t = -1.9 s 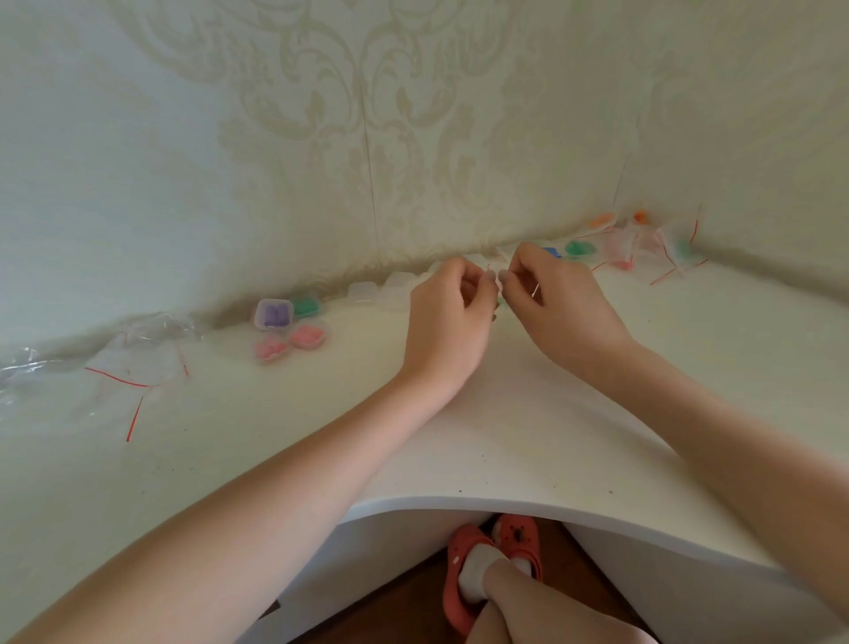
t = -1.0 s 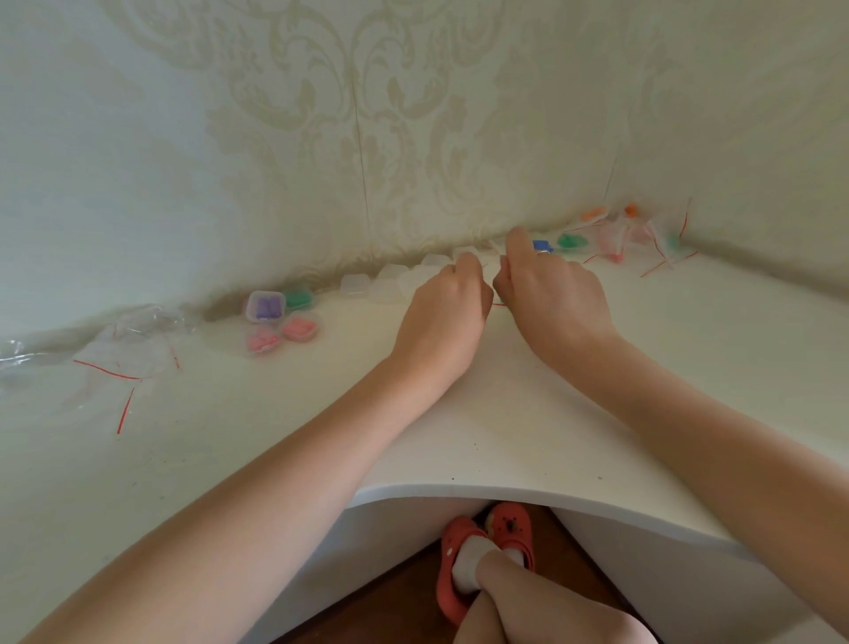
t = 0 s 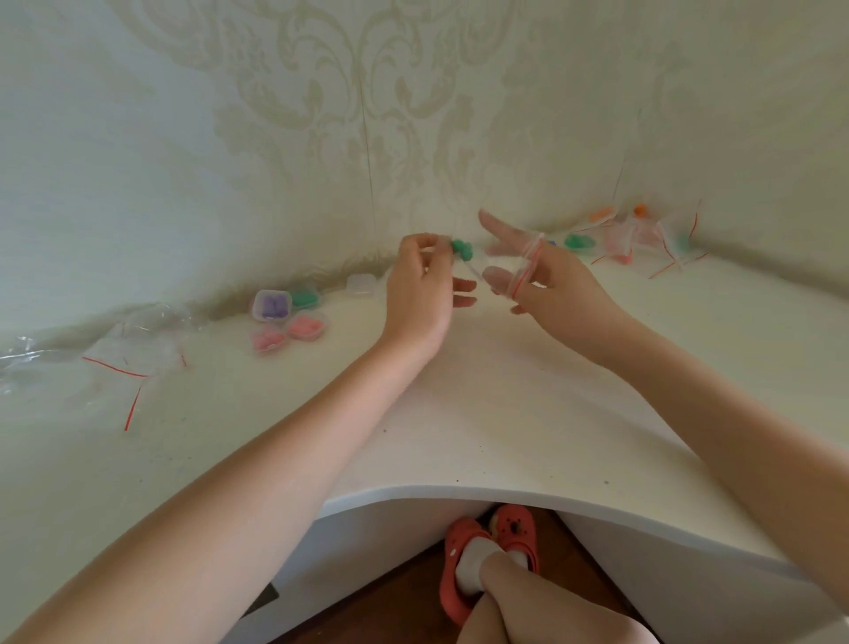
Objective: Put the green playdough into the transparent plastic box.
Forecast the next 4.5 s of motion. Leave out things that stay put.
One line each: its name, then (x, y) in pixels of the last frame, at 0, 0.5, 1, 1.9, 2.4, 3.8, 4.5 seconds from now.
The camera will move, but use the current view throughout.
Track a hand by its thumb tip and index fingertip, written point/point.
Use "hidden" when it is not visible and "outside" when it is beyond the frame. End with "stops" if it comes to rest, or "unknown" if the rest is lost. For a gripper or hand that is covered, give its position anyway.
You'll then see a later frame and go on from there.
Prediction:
clear zip bag with red stripe: (494, 260) (514, 266) (507, 261) (504, 265) (409, 273) (162, 338) (162, 338)
green playdough pieces: (462, 250) (500, 256) (491, 260) (511, 267) (528, 296) hidden hidden
left hand: (440, 241)/(446, 248) (480, 259)/(480, 265) (462, 254)/(467, 264) (471, 277)/(455, 273) (360, 258)/(375, 247) (446, 304)/(454, 266) (445, 301)/(455, 297)
right hand: (483, 267)/(482, 205) (493, 271)/(481, 223) (505, 251)/(493, 256) (509, 275)/(495, 269) (545, 302)/(523, 316) (474, 285)/(479, 277) (450, 304)/(484, 290)

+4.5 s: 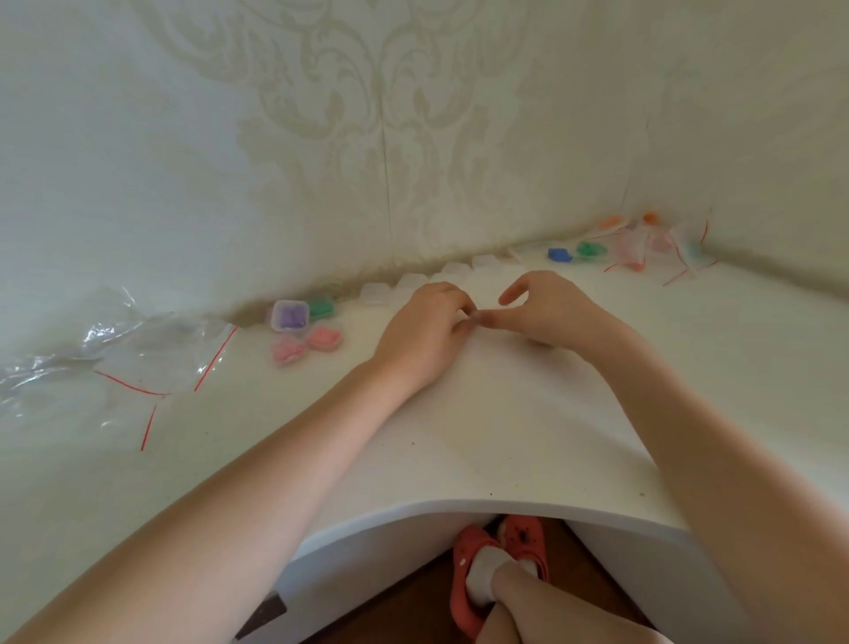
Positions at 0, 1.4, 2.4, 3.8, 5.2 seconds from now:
green playdough pieces: hidden (510, 290) (513, 286) (480, 289) (469, 291)
small transparent plastic box: (464, 316) (465, 290) (461, 279) (459, 299) (470, 289)
left hand: (463, 311)/(472, 306) (467, 287)/(473, 277) (464, 277)/(461, 271) (457, 291)/(462, 284) (443, 269)/(465, 283)
right hand: (468, 314)/(500, 299) (456, 306)/(473, 275) (478, 261)/(464, 262) (460, 291)/(432, 262) (495, 232)/(480, 248)

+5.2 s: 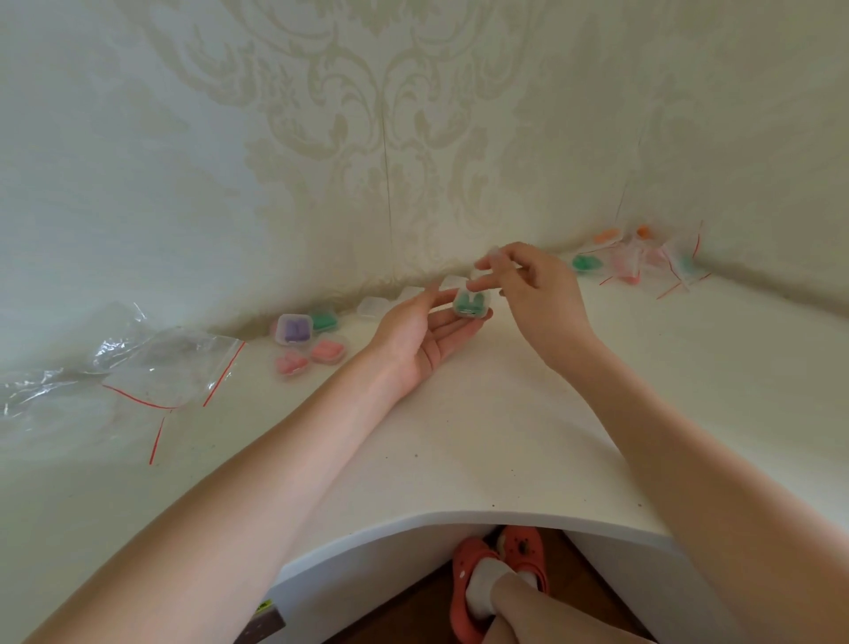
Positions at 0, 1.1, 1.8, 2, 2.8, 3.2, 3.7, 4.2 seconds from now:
green playdough pieces: (470, 304) (196, 369) (190, 363) stops
small transparent plastic box: (471, 303) (194, 369) (189, 363) stops
clear zip bag with red stripe: (590, 264) (590, 264) (590, 264) (591, 262) (469, 295) (470, 297) (489, 310) (492, 318)
green playdough pieces: (588, 263) (588, 263) (588, 263) (587, 261) (454, 295) (444, 303) (467, 324) (481, 342)
left hand: (444, 283)/(466, 297) (188, 354)/(193, 357) (482, 318)/(494, 302) (499, 328)/(514, 302) (431, 275)/(434, 283) (417, 277)/(402, 277) (510, 297)/(494, 302) (484, 294)/(486, 311)
right hand: (495, 247)/(480, 263) (483, 297)/(472, 297) (602, 291)/(593, 251) (604, 279)/(607, 266) (487, 280)/(483, 288) (497, 287)/(494, 295) (483, 300)/(502, 313) (491, 275)/(490, 307)

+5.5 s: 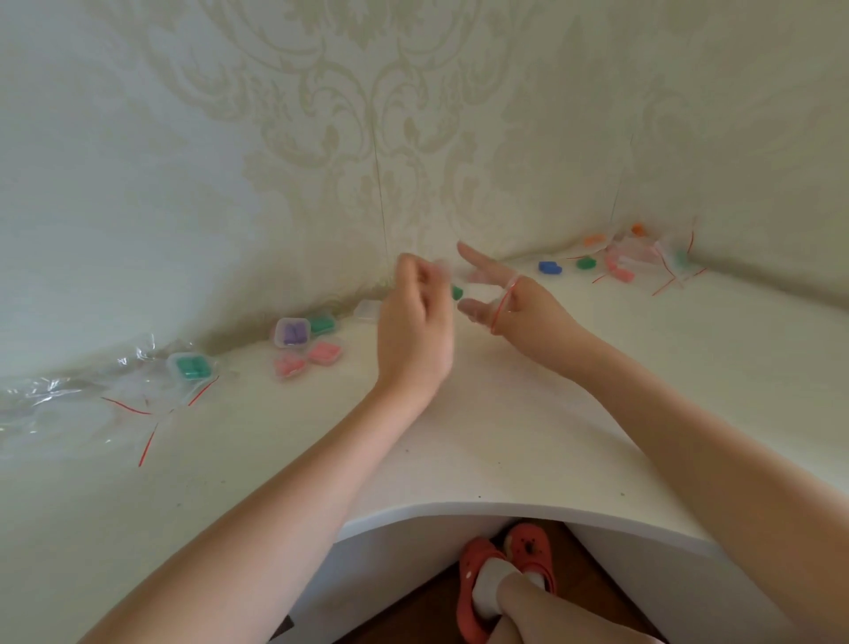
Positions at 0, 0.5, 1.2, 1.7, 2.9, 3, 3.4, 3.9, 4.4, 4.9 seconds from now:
green playdough pieces: (192, 367) (192, 367) (192, 367) (192, 367) (192, 367) (192, 367) (195, 366) (199, 366) (264, 346) (255, 362)
small transparent plastic box: (191, 367) (191, 367) (191, 367) (191, 367) (191, 367) (191, 367) (195, 366) (198, 366) (264, 346) (255, 362)
clear zip bag with red stripe: (475, 292) (478, 294) (484, 294) (464, 296) (145, 375) (139, 373) hidden hidden hidden (156, 376)
green playdough pieces: (456, 292) (459, 290) (474, 294) (460, 301) (499, 311) (500, 312) (505, 314) (510, 318) stops
left hand: (439, 258)/(440, 287) (441, 282)/(444, 287) (451, 288)/(442, 289) (413, 292)/(409, 288) (42, 369)/(98, 348) (34, 391)/(94, 369) (186, 332)/(213, 338) (200, 371)/(194, 360) (281, 345)/(280, 307) (434, 317)/(436, 286)
right hand: (460, 303)/(447, 256) (469, 294)/(458, 279) (479, 270)/(459, 291) (456, 303)/(454, 305) (514, 311)/(485, 320) (516, 314)/(495, 325) (514, 321)/(498, 331) (509, 321)/(495, 332) (515, 309)/(500, 323) (511, 291)/(487, 298)

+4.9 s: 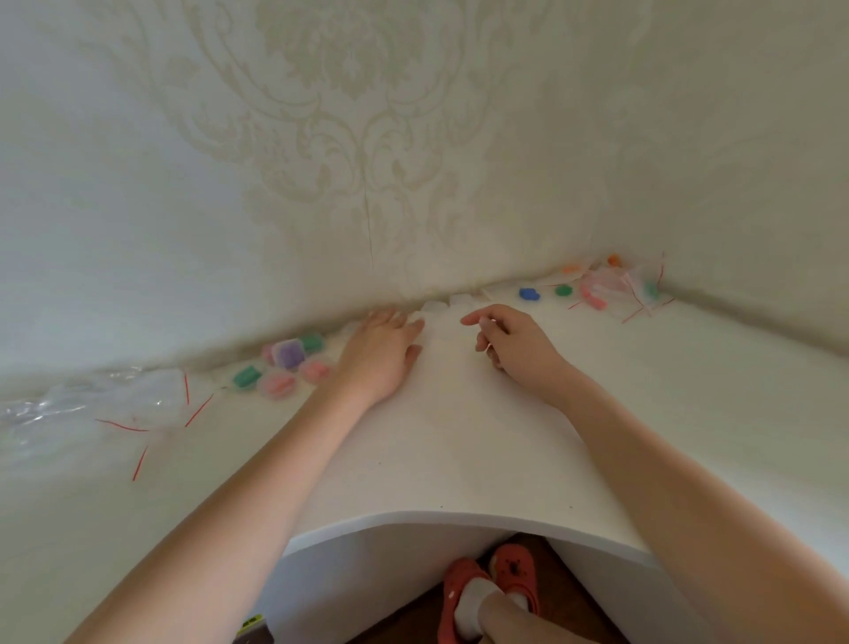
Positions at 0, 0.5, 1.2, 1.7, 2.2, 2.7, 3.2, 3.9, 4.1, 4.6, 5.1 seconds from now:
green playdough pieces: (485, 343) (482, 339) (483, 333) (489, 330) (492, 308) (453, 328) (445, 336) (444, 334) (441, 339) (436, 342) (432, 348)
small transparent plastic box: hidden (442, 330) (439, 326) (445, 330) (442, 335) (450, 343) (449, 346) (448, 348) (441, 346) (437, 344) (434, 348)
left hand: (415, 339)/(419, 310) (439, 347)/(447, 306) (448, 320)/(453, 329) (448, 329)/(452, 325) (436, 335)/(443, 318) (447, 337)/(463, 334) (450, 338)/(464, 337) (447, 341)/(460, 341) (443, 339)/(457, 336) (439, 336)/(451, 335) (438, 341)/(450, 340)
right hand: (486, 317)/(464, 322) (435, 334)/(450, 328) (440, 334)/(442, 308) (469, 314)/(459, 317) (491, 310)/(484, 296) (452, 336)/(444, 325) (448, 342)/(446, 329) (457, 329)/(446, 320) (458, 339)/(431, 325) (467, 326)/(434, 324) (477, 317)/(442, 314)

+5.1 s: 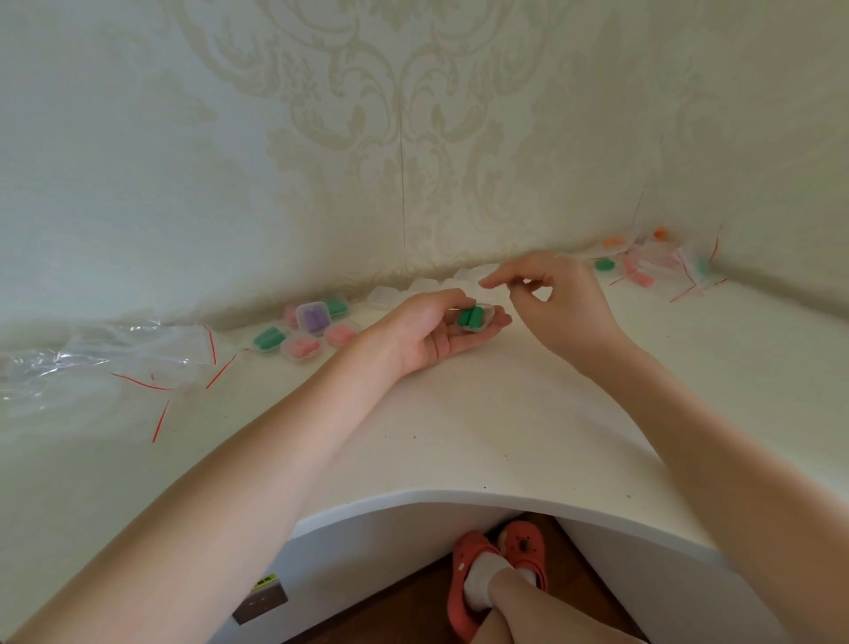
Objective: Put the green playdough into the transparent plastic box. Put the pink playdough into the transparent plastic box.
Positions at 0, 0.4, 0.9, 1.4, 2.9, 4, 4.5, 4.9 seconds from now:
green playdough pieces: (471, 317) (473, 318) (473, 311) (433, 285) (334, 308) stops
small transparent plastic box: (474, 317) (477, 314) (473, 311) (433, 285) (334, 308) stops
zip bag with pink playdough: (637, 274) (637, 274) (637, 274) (637, 274) (627, 264) (501, 294) (510, 322) (503, 311)
left hand: (476, 310)/(489, 310) (483, 307)/(491, 308) (472, 296)/(475, 294) (427, 258)/(429, 258) (461, 307)/(477, 300) (453, 262)/(434, 258) (521, 316)/(516, 318) (499, 286)/(495, 318)
right hand: (521, 286)/(484, 281) (507, 287)/(474, 270) (496, 300)/(480, 278) (511, 292)/(491, 272) (659, 288)/(638, 268) (509, 282)/(533, 304) (504, 278)/(529, 312) (506, 274)/(500, 313)

